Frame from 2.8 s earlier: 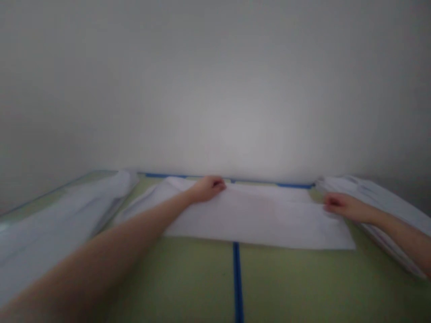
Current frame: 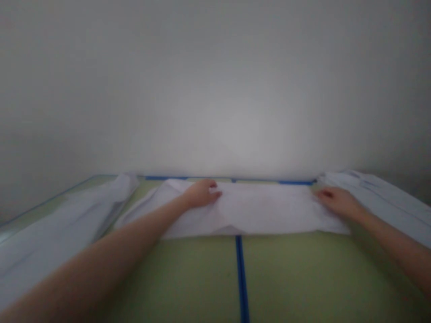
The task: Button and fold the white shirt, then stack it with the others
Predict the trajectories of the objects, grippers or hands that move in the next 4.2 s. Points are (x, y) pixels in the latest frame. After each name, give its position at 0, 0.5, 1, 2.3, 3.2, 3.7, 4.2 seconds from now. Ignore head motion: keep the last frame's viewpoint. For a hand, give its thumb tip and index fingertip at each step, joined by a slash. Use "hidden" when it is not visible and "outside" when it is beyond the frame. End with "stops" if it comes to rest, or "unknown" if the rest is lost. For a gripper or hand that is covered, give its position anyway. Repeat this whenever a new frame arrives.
white button-up shirt: (239, 209) (238, 209) (236, 209) (236, 213) (232, 208) (210, 214) (182, 221)
left hand: (221, 193)/(216, 190) (228, 211)/(226, 190) (234, 237)/(241, 206) (176, 239)/(188, 215) (261, 235)/(252, 204) (169, 162)/(192, 173) (147, 192)/(150, 200)

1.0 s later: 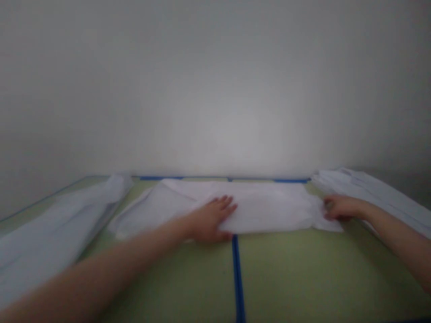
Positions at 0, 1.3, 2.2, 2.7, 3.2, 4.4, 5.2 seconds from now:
white button-up shirt: (232, 208) (232, 212) (228, 208) (206, 214) (178, 222) (178, 217) (203, 229)
left hand: (230, 236)/(237, 205) (172, 240)/(184, 216) (256, 233)/(248, 203) (164, 162)/(187, 172) (141, 193)/(144, 201) (120, 235)/(139, 207) unknown

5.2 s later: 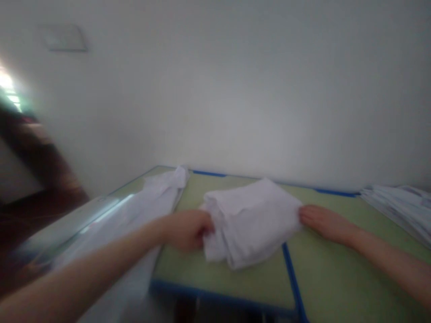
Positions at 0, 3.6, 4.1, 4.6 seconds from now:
white button-up shirt: (251, 221) (277, 235) stops

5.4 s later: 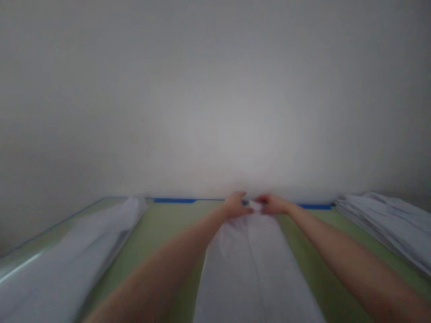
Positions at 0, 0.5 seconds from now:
left hand: (252, 212)/(246, 194) (253, 220)/(254, 221)
right hand: (264, 212)/(255, 205) (267, 216)/(265, 217)

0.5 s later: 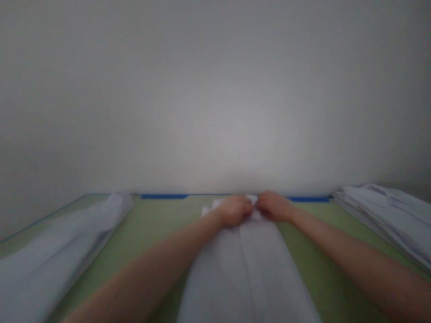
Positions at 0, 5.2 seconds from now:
white button-up shirt: (246, 262) outside
left hand: (247, 216)/(249, 218) outside
right hand: (262, 212)/(261, 212) outside

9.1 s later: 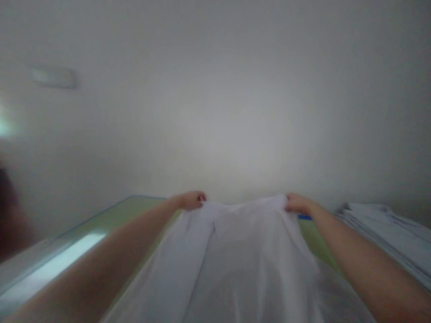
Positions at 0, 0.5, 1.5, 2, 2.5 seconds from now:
white button-up shirt: (239, 269) (235, 266) (247, 284) (248, 306) (254, 307)
left hand: (201, 208)/(206, 203) (200, 218)/(200, 220) (198, 200)/(196, 205) (241, 248)/(244, 241) (243, 251)/(245, 244)
right hand: (282, 212)/(278, 206) (276, 211)/(274, 212) (297, 209)/(296, 212) (258, 233)/(257, 230) (276, 241)/(273, 235)

